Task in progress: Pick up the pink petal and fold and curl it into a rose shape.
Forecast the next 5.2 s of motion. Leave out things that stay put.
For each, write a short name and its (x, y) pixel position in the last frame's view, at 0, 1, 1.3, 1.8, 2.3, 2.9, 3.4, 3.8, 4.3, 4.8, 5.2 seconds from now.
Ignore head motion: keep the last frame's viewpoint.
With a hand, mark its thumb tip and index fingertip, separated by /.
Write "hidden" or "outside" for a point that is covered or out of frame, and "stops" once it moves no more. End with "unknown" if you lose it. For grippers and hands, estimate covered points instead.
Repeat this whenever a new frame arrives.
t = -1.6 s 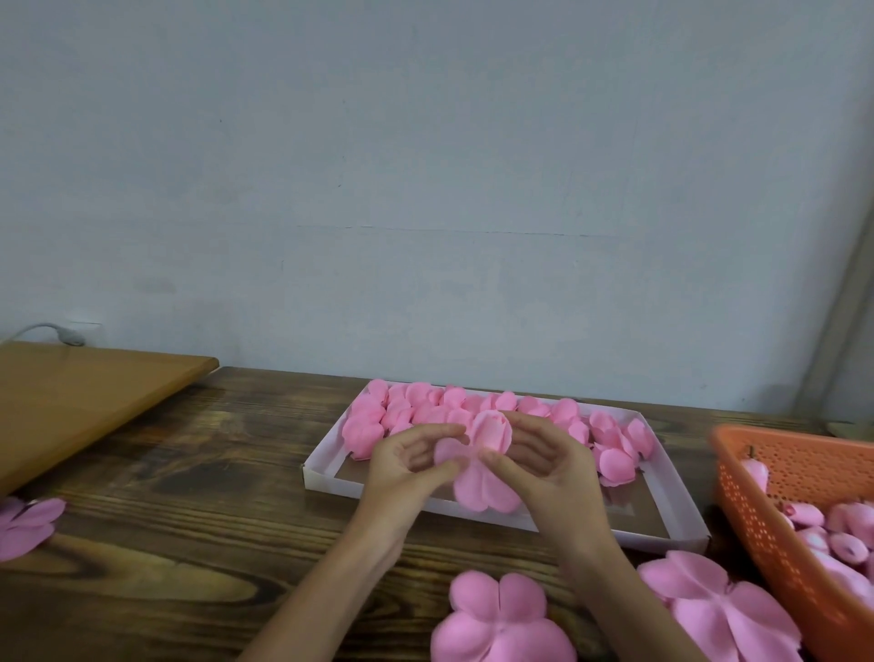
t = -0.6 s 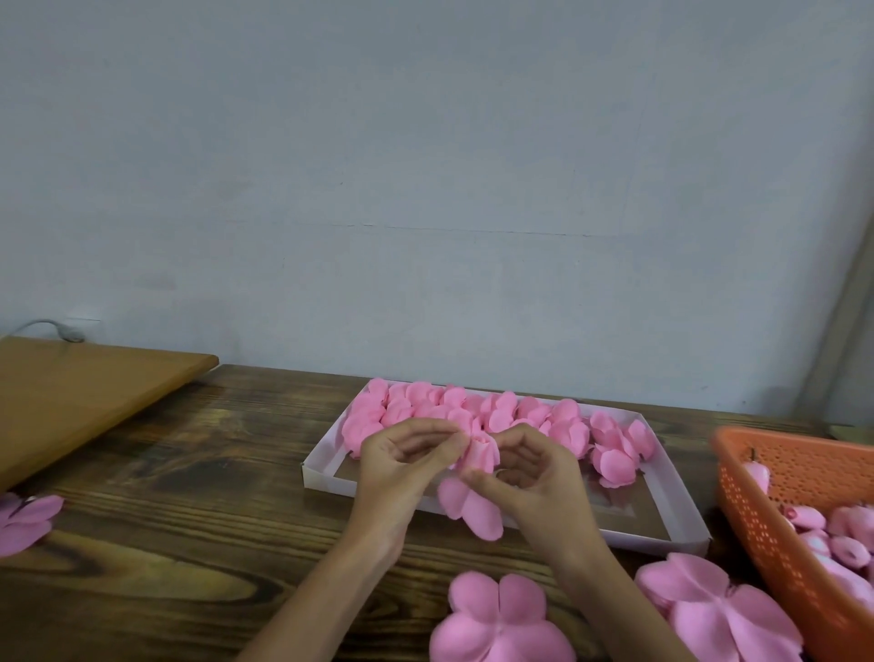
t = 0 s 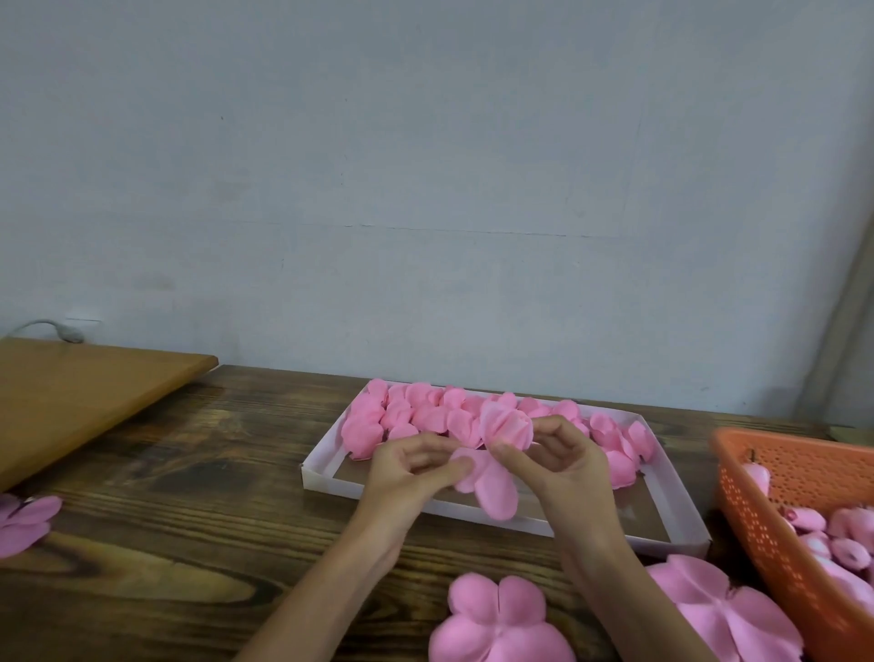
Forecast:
pink foam rose: (501, 440) (437, 483) (436, 488) (413, 485) (396, 481) (404, 478) (409, 473) (409, 473) (433, 454) (439, 463) (439, 466)
left hand: (477, 461)/(469, 445) (404, 424)/(460, 440) (402, 427)/(468, 452) (384, 433)/(432, 458) (367, 430)/(408, 460) (373, 425)/(418, 466) (377, 421)/(429, 466) (398, 413)/(428, 461) (458, 490)/(463, 425) (475, 467)/(467, 437) (481, 468)/(469, 457)
right hand: (496, 450)/(512, 434) (427, 504)/(440, 480) (430, 505)/(441, 484) (435, 470)/(461, 467) (411, 532)/(434, 523) (406, 518)/(416, 508) (411, 512)/(410, 497) (434, 512)/(408, 493) (484, 483)/(450, 465) (459, 480)/(439, 450) (463, 482)/(448, 453)

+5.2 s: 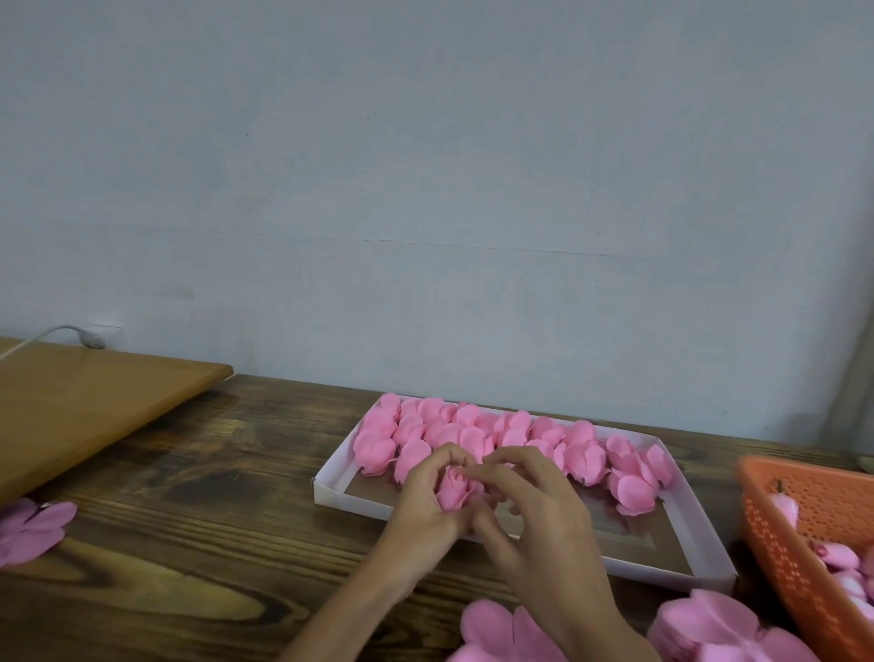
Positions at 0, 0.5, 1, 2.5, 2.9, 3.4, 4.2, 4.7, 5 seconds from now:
pink foam rose: (455, 487) (456, 495) (441, 485) (429, 481) (421, 475) (426, 486) (439, 501) (445, 482) (440, 478)
left hand: (497, 491)/(485, 479) (499, 496)/(488, 479) (464, 446)/(460, 457) (478, 449)/(476, 504) (461, 455)/(432, 493) (456, 484)/(436, 509) (458, 441)/(476, 466) (490, 458)/(508, 480) (486, 455)/(495, 487)
right hand: (479, 505)/(464, 474) (479, 505)/(460, 489) (446, 504)/(462, 483) (451, 492)/(438, 501) (451, 516)/(430, 468) (446, 526)/(422, 485) (430, 531)/(440, 502) (458, 489)/(444, 509) (460, 482)/(451, 497)

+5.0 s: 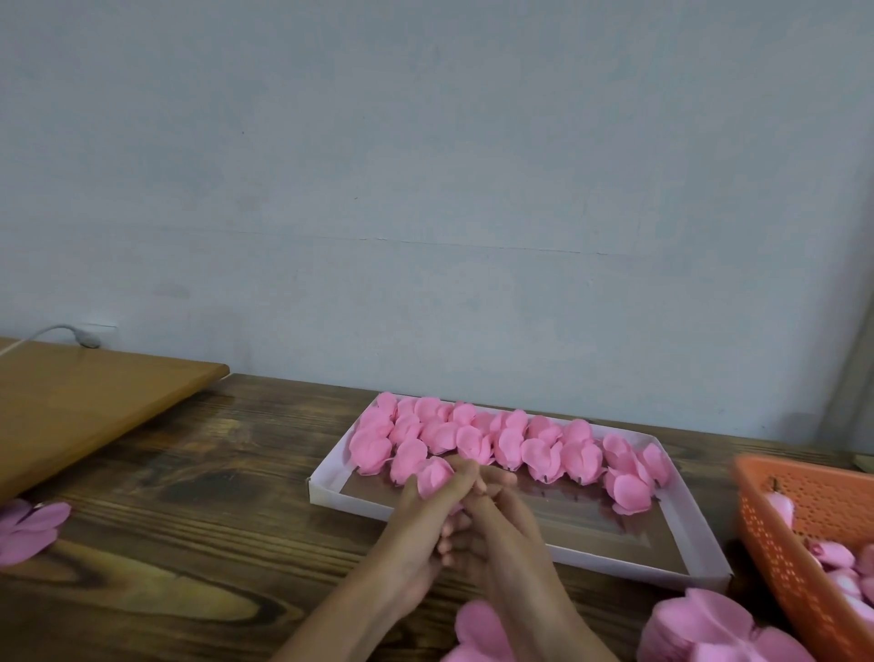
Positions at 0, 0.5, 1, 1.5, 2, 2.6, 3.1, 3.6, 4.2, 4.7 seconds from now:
pink foam rose: (434, 478) (408, 464) (412, 463) (413, 463) (413, 462) (406, 462) (420, 466) (423, 470) (431, 471) (444, 475)
pink five-lobed petal sheet: (481, 640) (481, 640) outside (509, 651) (501, 642) (484, 526) (472, 523) (477, 522) stops
left hand: (481, 454)/(490, 487) (453, 445)/(424, 499) (459, 449)/(429, 503) (459, 451)/(429, 504) (460, 451)/(445, 503) (434, 423)/(454, 464) (450, 431)/(468, 478) (449, 436)/(473, 440) (465, 439)/(480, 430) (476, 451)/(472, 412)
right hand: (455, 481)/(446, 496) (477, 629)/(470, 610) (485, 611)/(473, 593) (491, 582)/(488, 584) (486, 599)/(480, 570) (496, 496)/(490, 503) (480, 494)/(485, 499) (474, 487)/(479, 497) (452, 492)/(456, 470) (447, 505)/(443, 466)

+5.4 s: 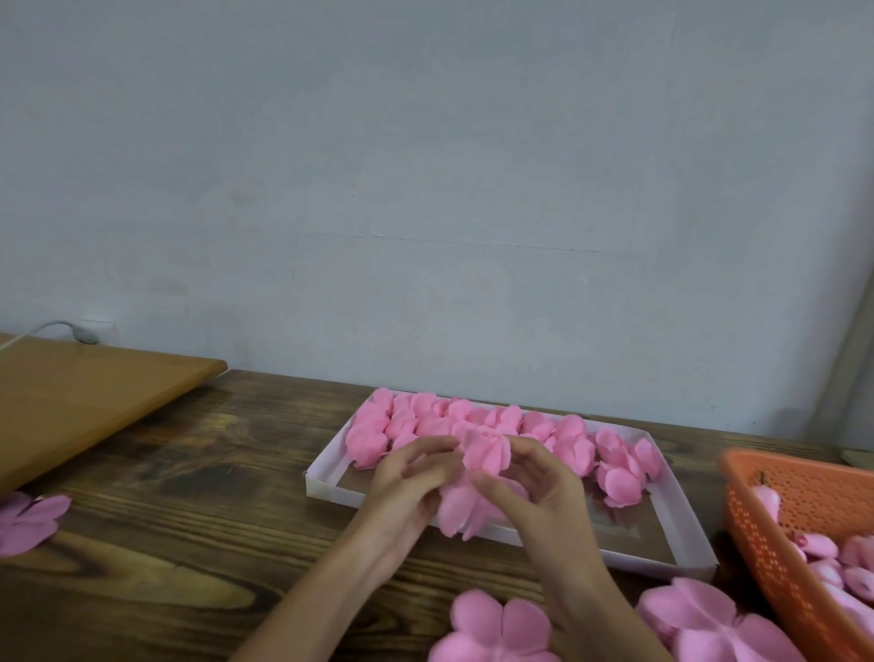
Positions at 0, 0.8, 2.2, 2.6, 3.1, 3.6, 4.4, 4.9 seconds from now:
pink foam rose: (485, 456) (467, 485) (510, 446) (473, 478) (489, 468) (515, 454) (443, 496) (435, 501)
pink five-lobed petal sheet: (472, 491) (454, 500) (488, 469) (469, 500) (479, 492) (498, 469) (449, 525) (440, 521)
left hand: (473, 459)/(464, 446) (464, 456)/(446, 437) (462, 450)/(454, 442) (461, 450)/(461, 449) (468, 447)/(474, 451) (472, 461)/(467, 458) (429, 444)/(462, 473) (404, 430)/(461, 467)
right hand: (472, 475)/(482, 449) (460, 505)/(464, 477) (500, 463)/(502, 439) (463, 501)/(464, 467) (471, 482)/(485, 462) (498, 464)/(509, 448) (424, 513)/(438, 489) (425, 529)/(446, 490)

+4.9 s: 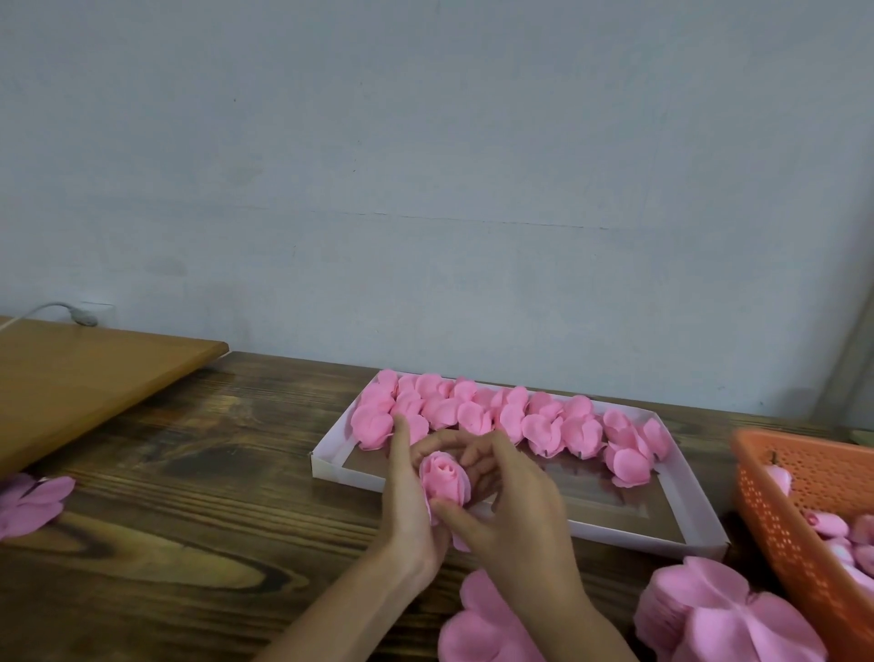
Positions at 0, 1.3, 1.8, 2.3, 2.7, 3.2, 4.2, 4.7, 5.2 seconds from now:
pink foam rose: (444, 480) (404, 471) (410, 473) (413, 471) (410, 474) (417, 474) (436, 474) (465, 477) (476, 484)
pink five-lobed petal sheet: (449, 501) (426, 497) (421, 488) (418, 483) (413, 486) (419, 487) (438, 485) (465, 483) (476, 491)
left hand: (411, 410)/(470, 447) (379, 407)/(414, 453) (382, 402)/(427, 453) (384, 403)/(433, 455) (380, 410)/(428, 457) (381, 411)/(437, 460) (394, 409)/(446, 468) (490, 455)/(501, 441) (482, 537)/(505, 438)
right hand: (435, 509)/(456, 470) (431, 516)/(455, 489) (419, 506)/(435, 495) (420, 495)/(428, 484) (425, 516)/(424, 493) (423, 516)/(435, 492) (437, 513)/(439, 461) (448, 491)/(454, 432) (467, 510)/(469, 460)

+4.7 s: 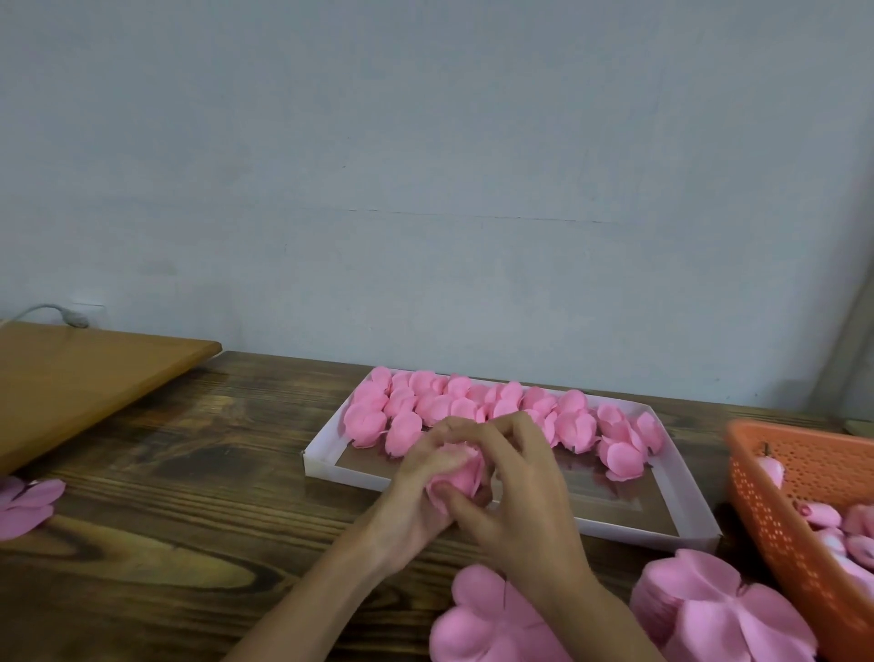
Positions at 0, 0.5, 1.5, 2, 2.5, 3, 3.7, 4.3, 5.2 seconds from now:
pink foam rose: (456, 474) (468, 480) (472, 497) (460, 473) (463, 478) (453, 458) (431, 449) (414, 436) (446, 456)
pink five-lobed petal sheet: (456, 479) (468, 487) (472, 502) (460, 480) (463, 485) (453, 463) (431, 453) (414, 441) (446, 463)
left hand: (481, 451)/(493, 437) (474, 533)/(497, 433) (514, 549)/(524, 482) (515, 506)/(501, 483) (513, 509)/(495, 505) (493, 461)/(510, 458) (473, 435)/(485, 412) (479, 431)/(482, 425) (490, 483)/(481, 465)
right hand: (439, 488)/(445, 428) (458, 506)/(460, 457) (473, 519)/(475, 475) (472, 489)/(467, 449) (474, 487)/(468, 454) (479, 461)/(468, 443) (444, 472)/(442, 439) (463, 459)/(459, 438) (465, 468)/(460, 437)

